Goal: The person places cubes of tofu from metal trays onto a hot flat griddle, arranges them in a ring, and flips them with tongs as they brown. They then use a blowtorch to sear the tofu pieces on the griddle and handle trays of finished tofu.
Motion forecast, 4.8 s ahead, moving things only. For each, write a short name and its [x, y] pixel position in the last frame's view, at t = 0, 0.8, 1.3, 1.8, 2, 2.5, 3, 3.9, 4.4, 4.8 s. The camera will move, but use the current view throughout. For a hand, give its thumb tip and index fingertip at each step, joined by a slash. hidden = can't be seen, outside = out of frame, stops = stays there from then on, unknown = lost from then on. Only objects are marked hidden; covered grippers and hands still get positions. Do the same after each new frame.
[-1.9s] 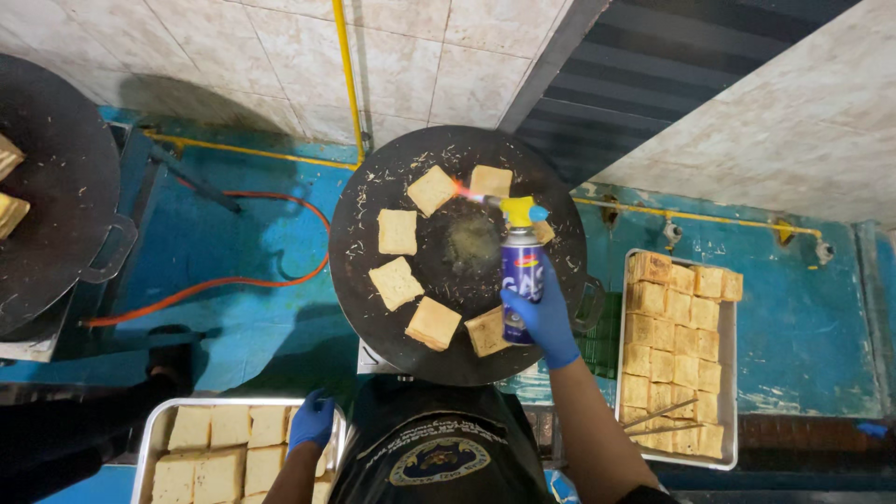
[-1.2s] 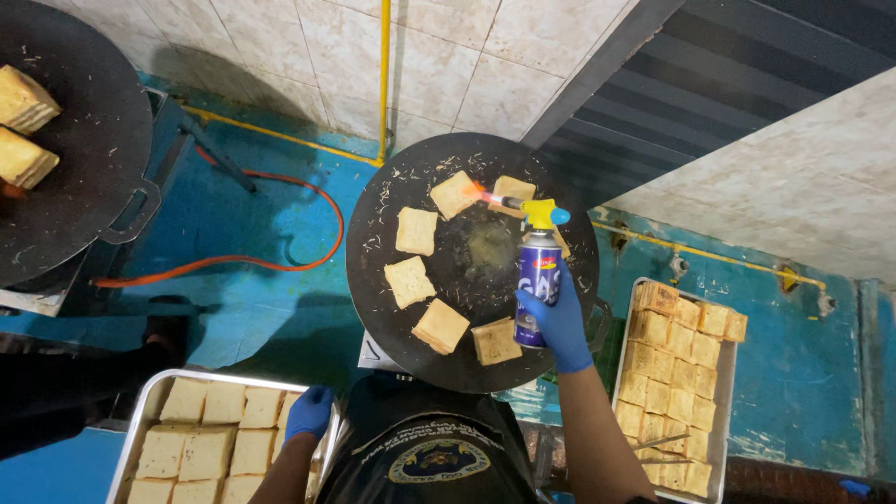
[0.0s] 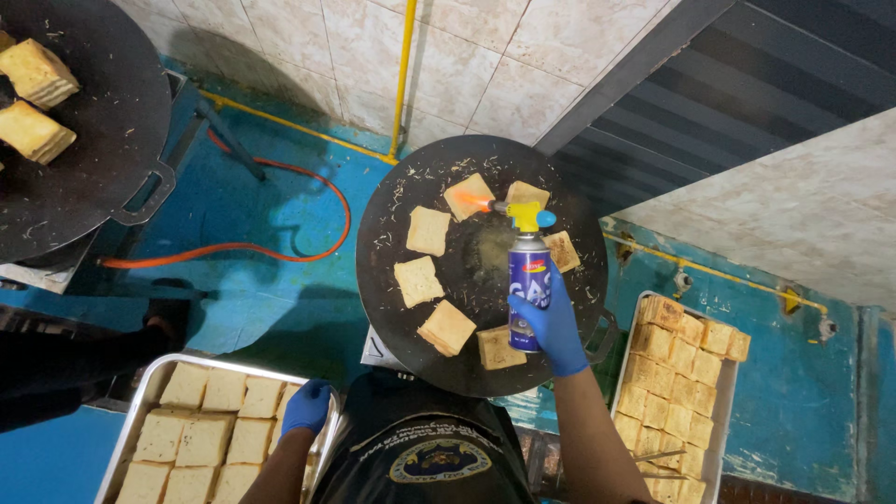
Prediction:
gas canister blowtorch with yellow head: [528, 276] [499, 289] [491, 287] [494, 310] [499, 301] [502, 308] [512, 292] [490, 350] [492, 360] [493, 350]
left hand: [331, 380]/[329, 376] [335, 382]/[332, 378] [335, 382]/[332, 379] [337, 380]/[334, 377] [338, 380]/[335, 376] [340, 377]/[336, 372] [340, 380]/[336, 377] [350, 380]/[344, 374] stops
right hand: [514, 300]/[540, 259] [488, 318]/[507, 272] [479, 315]/[497, 267] [484, 341]/[500, 291] [487, 331]/[505, 282] [491, 338]/[509, 290] [499, 319]/[520, 276] [479, 383]/[499, 328] [484, 398]/[498, 338] [485, 387]/[502, 330]

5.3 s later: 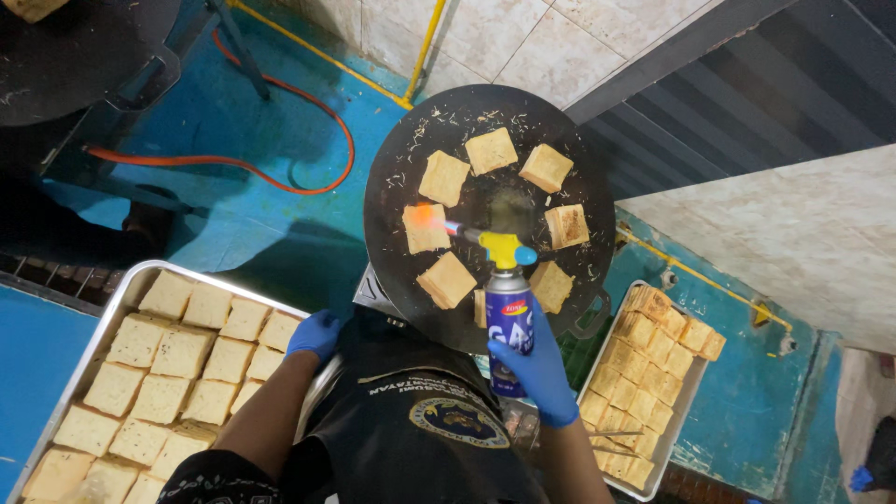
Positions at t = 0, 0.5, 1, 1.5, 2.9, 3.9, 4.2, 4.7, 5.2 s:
gas canister blowtorch with yellow head: [508, 311] [513, 336] [516, 311] [537, 376] [529, 373] [508, 399] [464, 403] [442, 437] [440, 409]
left hand: [342, 316]/[335, 310] [345, 312]/[338, 305] [346, 314]/[338, 305] [363, 317]/[359, 307] [351, 329]/[342, 319] [358, 329]/[352, 321] [357, 348]/[355, 339] [382, 385]/[386, 374] [405, 406]/[411, 385]
right hand: [493, 346]/[519, 295] [499, 368]/[528, 318] [498, 343]/[526, 298] [521, 406]/[549, 355] [518, 408]/[539, 354] [491, 435]/[526, 375] [453, 439]/[491, 377] [433, 465]/[469, 418] [446, 468]/[495, 428]

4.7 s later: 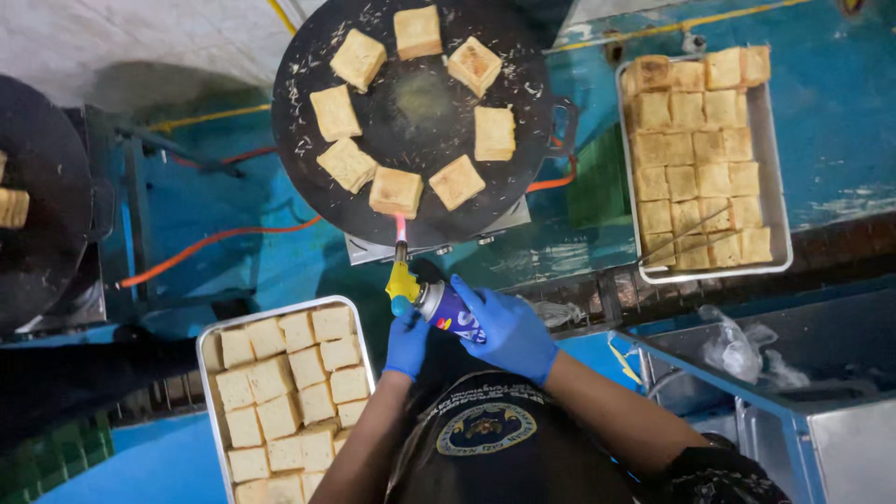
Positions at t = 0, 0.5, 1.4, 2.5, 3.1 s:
gas canister blowtorch with yellow head: [448, 308] [457, 294] [552, 316] [727, 459] outside
left hand: [427, 315]/[427, 305] [446, 316]/[443, 297] [558, 339]/[549, 303] [663, 472]/[708, 414] [442, 320]/[426, 284]
right hand: [462, 337]/[455, 276] [473, 332]/[480, 269] [569, 365]/[609, 314] [772, 479]/[767, 467] outside

